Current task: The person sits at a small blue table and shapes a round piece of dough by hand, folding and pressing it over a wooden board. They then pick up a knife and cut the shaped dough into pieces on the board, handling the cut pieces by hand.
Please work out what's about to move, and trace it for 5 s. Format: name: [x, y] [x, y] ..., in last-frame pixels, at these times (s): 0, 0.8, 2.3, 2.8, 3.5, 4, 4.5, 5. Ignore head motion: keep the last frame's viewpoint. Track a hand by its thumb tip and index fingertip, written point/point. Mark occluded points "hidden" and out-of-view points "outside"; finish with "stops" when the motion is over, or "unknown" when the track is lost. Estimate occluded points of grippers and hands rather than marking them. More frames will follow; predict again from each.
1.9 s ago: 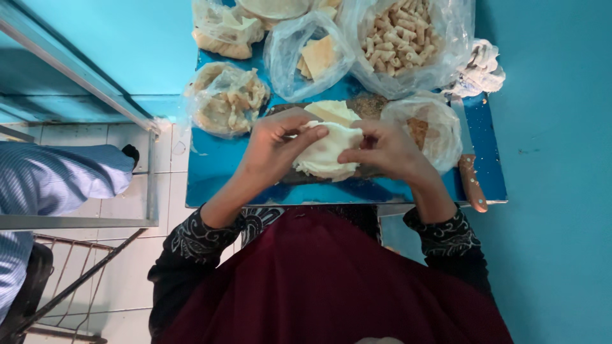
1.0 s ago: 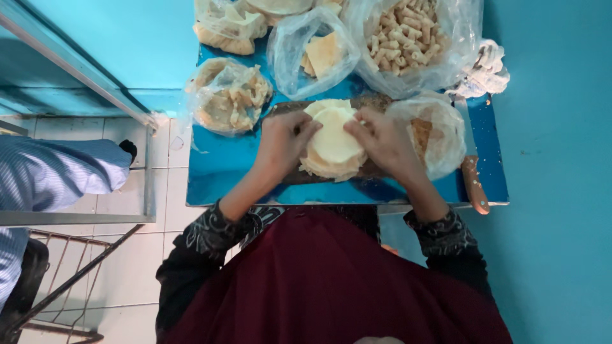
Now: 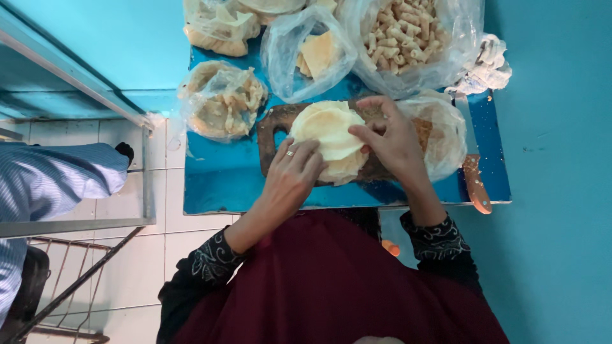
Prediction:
left hand: [325, 167]/[320, 157] [306, 130]/[304, 133] [322, 146]/[310, 167] [328, 166]/[325, 164] [328, 165]/[304, 169] [318, 129]/[326, 118] [318, 177]/[329, 157] [324, 186]/[325, 163]
right hand: [354, 132]/[362, 109] [347, 131]/[350, 119] [346, 149]/[340, 140] [340, 159]/[338, 143] [343, 152]/[353, 136] [353, 114]/[362, 84] [352, 161]/[345, 159] [378, 170]/[364, 164]

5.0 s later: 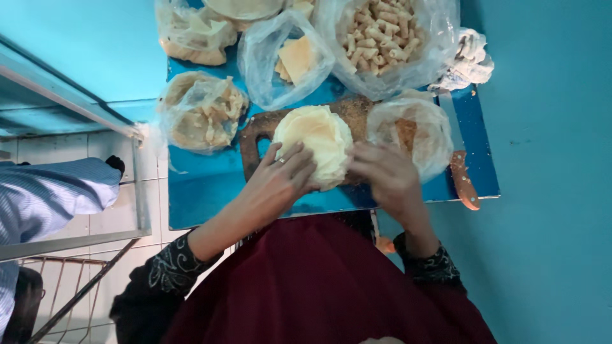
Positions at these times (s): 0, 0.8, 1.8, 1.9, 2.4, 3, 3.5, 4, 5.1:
stack of pale dough sheets: [314, 145] [321, 147] [328, 149] [327, 150] [322, 151] [323, 155] stops
wooden-handled knife: [458, 154] [458, 154] [479, 165] [518, 183] [350, 169] [344, 176] [346, 171] [336, 175] [336, 177]
left hand: [313, 189]/[313, 165] [315, 165]/[304, 135] [322, 167]/[314, 144] [315, 153]/[307, 140] [301, 134]/[295, 124] [305, 177]/[301, 120] [294, 141]/[285, 105] [299, 153]/[305, 131] [291, 170]/[326, 135]
right hand: [366, 169]/[351, 165] [353, 153]/[344, 140] [500, 196]/[499, 181] [523, 216]/[523, 205] [372, 215]/[377, 181] [362, 216]/[367, 186] [364, 219]/[371, 190] [355, 219]/[359, 189] [348, 220]/[353, 190]

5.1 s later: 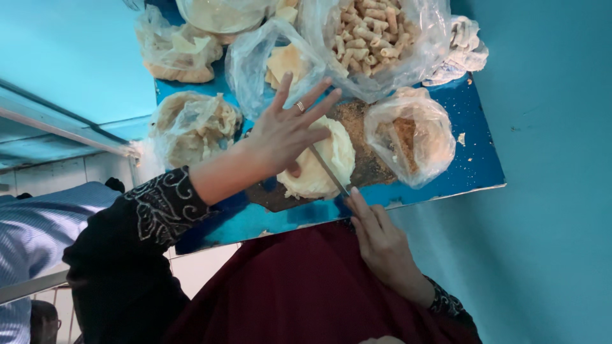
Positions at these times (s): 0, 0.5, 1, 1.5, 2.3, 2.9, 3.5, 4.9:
stack of pale dough sheets: [318, 159] [316, 155] [315, 148] [319, 149] [322, 147] [323, 159] [316, 165] [318, 162]
wooden-handled knife: [335, 179] [335, 176] [336, 174] [339, 178] [353, 192] [389, 213] [352, 183] [448, 198]
left hand: [290, 174]/[322, 135] [290, 166]/[323, 128] [292, 158]/[324, 123] [296, 161]/[327, 127] [294, 159]/[326, 121] [296, 169]/[327, 127] [291, 186]/[318, 109] [293, 177]/[284, 152]
right hand: [353, 219]/[354, 189] [353, 211]/[353, 181] [351, 204]/[350, 176] [356, 209]/[353, 182] [373, 224]/[372, 200] [428, 242]/[422, 217] [379, 221]/[378, 194] [477, 232]/[474, 210]

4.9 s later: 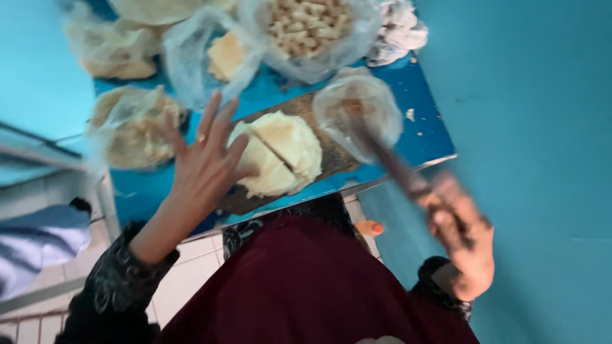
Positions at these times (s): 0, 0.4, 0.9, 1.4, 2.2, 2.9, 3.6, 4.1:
wooden-handled knife: [402, 174] [410, 122] [404, 120] [405, 129] stops
left hand: [252, 172]/[239, 146] [265, 217]/[254, 180] [280, 213]/[269, 182] [283, 203]/[275, 187] [286, 199]/[285, 179] [281, 200]/[281, 180] [277, 201]/[280, 173] [264, 195]/[271, 177]
right hand: [435, 205]/[431, 184] [407, 153]/[420, 132] [412, 151]/[431, 119] [427, 134]/[442, 107] [315, 173]/[301, 160] [310, 187]/[303, 165] [314, 168]/[309, 160] [312, 172]/[304, 162]

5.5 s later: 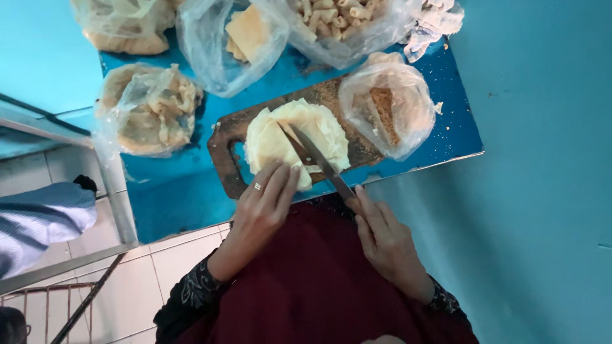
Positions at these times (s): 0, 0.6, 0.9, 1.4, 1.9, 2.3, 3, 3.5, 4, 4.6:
stack of pale dough sheets: [295, 141] [297, 139] [290, 141] [286, 144] [294, 143] [294, 142] [200, 162] [216, 160] [271, 122] [346, 98]
wooden-handled knife: [330, 172] [324, 172] [345, 184] [403, 147] [312, 157] [298, 146] [341, 156] [439, 102] [438, 117] [438, 117]
left hand: [285, 193]/[294, 166] [286, 183]/[296, 157] [269, 187]/[284, 160] [271, 191]/[285, 165] [288, 187]/[296, 165] [288, 189]/[297, 166] [180, 175]/[172, 145] [196, 173]/[189, 149] [257, 126]/[260, 111] [313, 98]/[325, 68]
right hand: [358, 218]/[358, 186] [354, 217]/[352, 187] [378, 224]/[375, 191] [416, 178]/[428, 156] [342, 196]/[342, 167] [327, 186]/[328, 158] [373, 192]/[375, 156] [427, 136]/[444, 112] [432, 127]/[467, 88] [371, 120]/[406, 85]

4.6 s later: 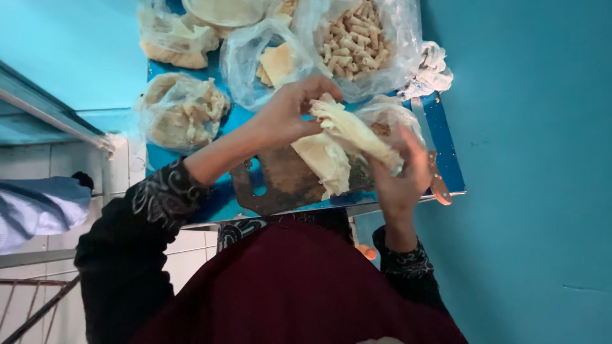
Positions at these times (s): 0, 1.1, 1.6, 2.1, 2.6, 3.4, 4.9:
stack of pale dough sheets: [352, 132] [327, 154] [320, 138] [301, 128] [296, 159] [299, 164] [299, 166]
wooden-handled knife: [431, 158] [431, 158] [431, 158] [431, 158] [431, 158] [445, 159] [308, 175]
left hand: [324, 128]/[337, 105] [293, 144]/[315, 145] [306, 146]/[326, 122] [278, 152]/[286, 118] [286, 200]/[286, 171] [261, 205]/[273, 177] [252, 206]/[268, 186]
right hand: [371, 154]/[403, 128] [350, 197]/[327, 174] [347, 148]/[327, 123] [327, 128]/[307, 113] [345, 170]/[325, 160] [450, 175]/[453, 160] [331, 223]/[333, 191]

